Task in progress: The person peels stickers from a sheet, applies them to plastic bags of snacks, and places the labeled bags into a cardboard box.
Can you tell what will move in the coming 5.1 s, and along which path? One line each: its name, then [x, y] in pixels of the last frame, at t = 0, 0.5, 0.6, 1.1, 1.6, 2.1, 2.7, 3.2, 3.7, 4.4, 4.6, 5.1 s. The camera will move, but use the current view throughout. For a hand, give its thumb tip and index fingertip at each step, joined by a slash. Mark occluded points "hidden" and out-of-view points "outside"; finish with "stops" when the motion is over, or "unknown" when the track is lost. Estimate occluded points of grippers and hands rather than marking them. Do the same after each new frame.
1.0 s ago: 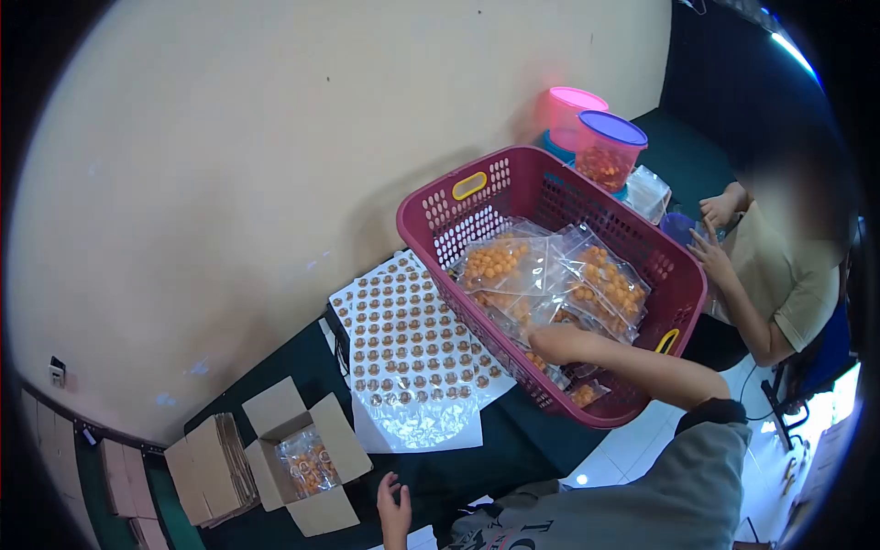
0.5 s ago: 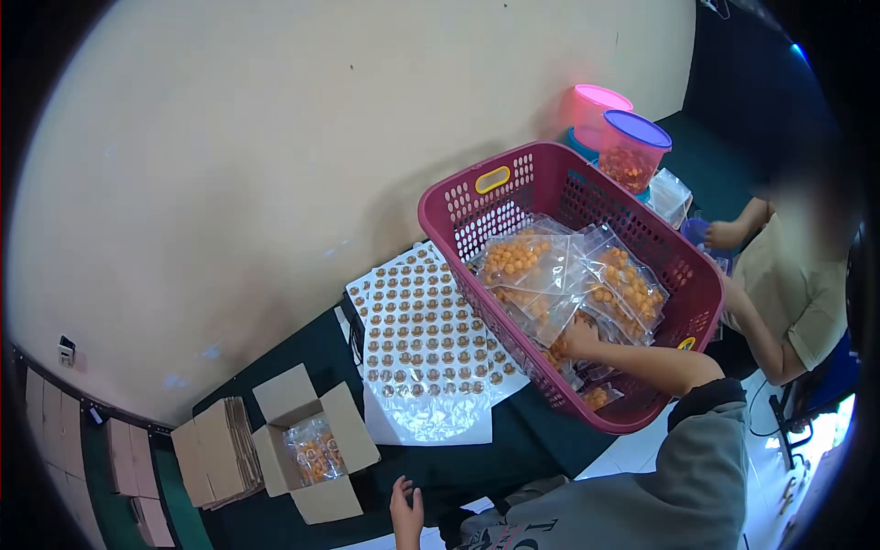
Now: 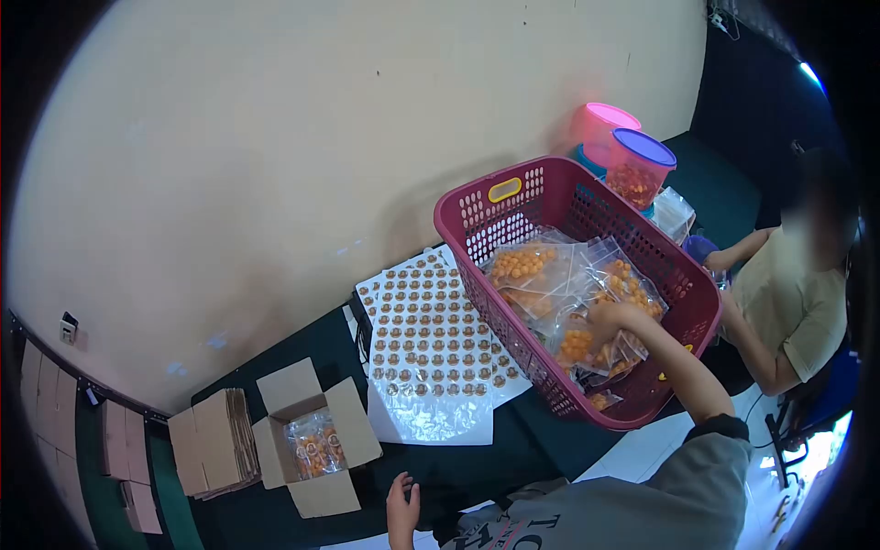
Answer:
clear bag of orange snack balls: [575, 340] [551, 343] [501, 383] [415, 435] [382, 444] [367, 443] [306, 446] [300, 449] [303, 438] [325, 431] [338, 440] [328, 466]
round brown label sticker: [393, 389] [393, 389] [393, 389] [393, 389] [393, 389] [393, 389] [393, 389] [391, 389] [384, 403] [333, 421] [316, 458] [322, 473]
left hand: [416, 487]/[406, 475] [444, 465]/[444, 453] [441, 464]/[453, 454] [426, 478]/[434, 484] [396, 484]/[402, 487] [365, 472]/[388, 490] [312, 456]/[312, 446] [305, 461]/[303, 451] [304, 447]/[307, 441] [315, 437]/[330, 431] [327, 448]/[341, 447] [327, 473]/[336, 468]
right hand: [590, 361]/[599, 335] [578, 408]/[569, 343] [536, 444]/[520, 386] [446, 468]/[450, 485] [402, 479]/[408, 494] [380, 481]/[390, 489] [401, 421]/[405, 421] [394, 394]/[400, 382] [386, 403]/[390, 403] [346, 417]/[349, 411] [333, 449]/[334, 435] [328, 471]/[331, 459]

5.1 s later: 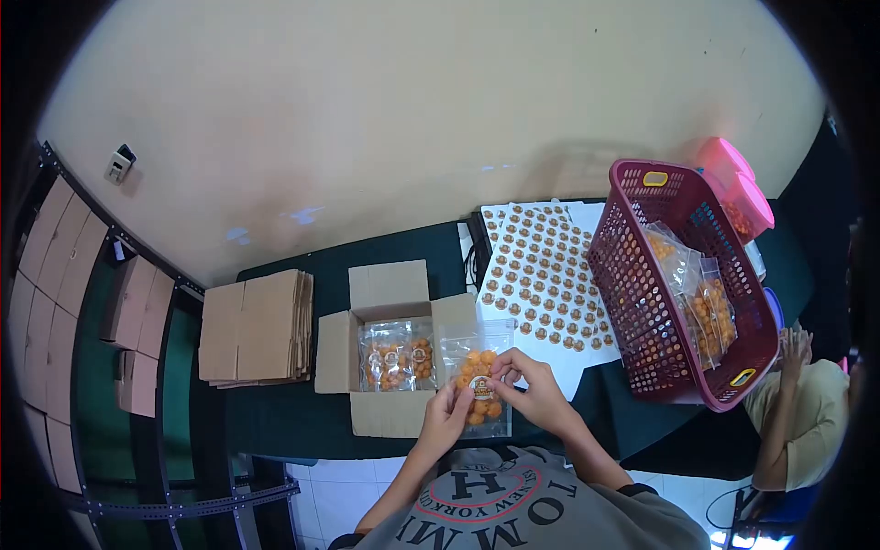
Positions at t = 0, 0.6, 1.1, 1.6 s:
clear bag of orange snack balls: [478, 381] [455, 386] [430, 392] [403, 406]
round brown label sticker: [481, 388] [437, 401] [381, 422] [333, 445]
left hand: [468, 389]/[472, 385] [455, 400]/[453, 394] [423, 406]/[427, 397] [397, 404]/[401, 407]
right hand: [491, 386]/[497, 372] [468, 395]/[482, 381] [436, 404]/[440, 389] [405, 416]/[411, 400]

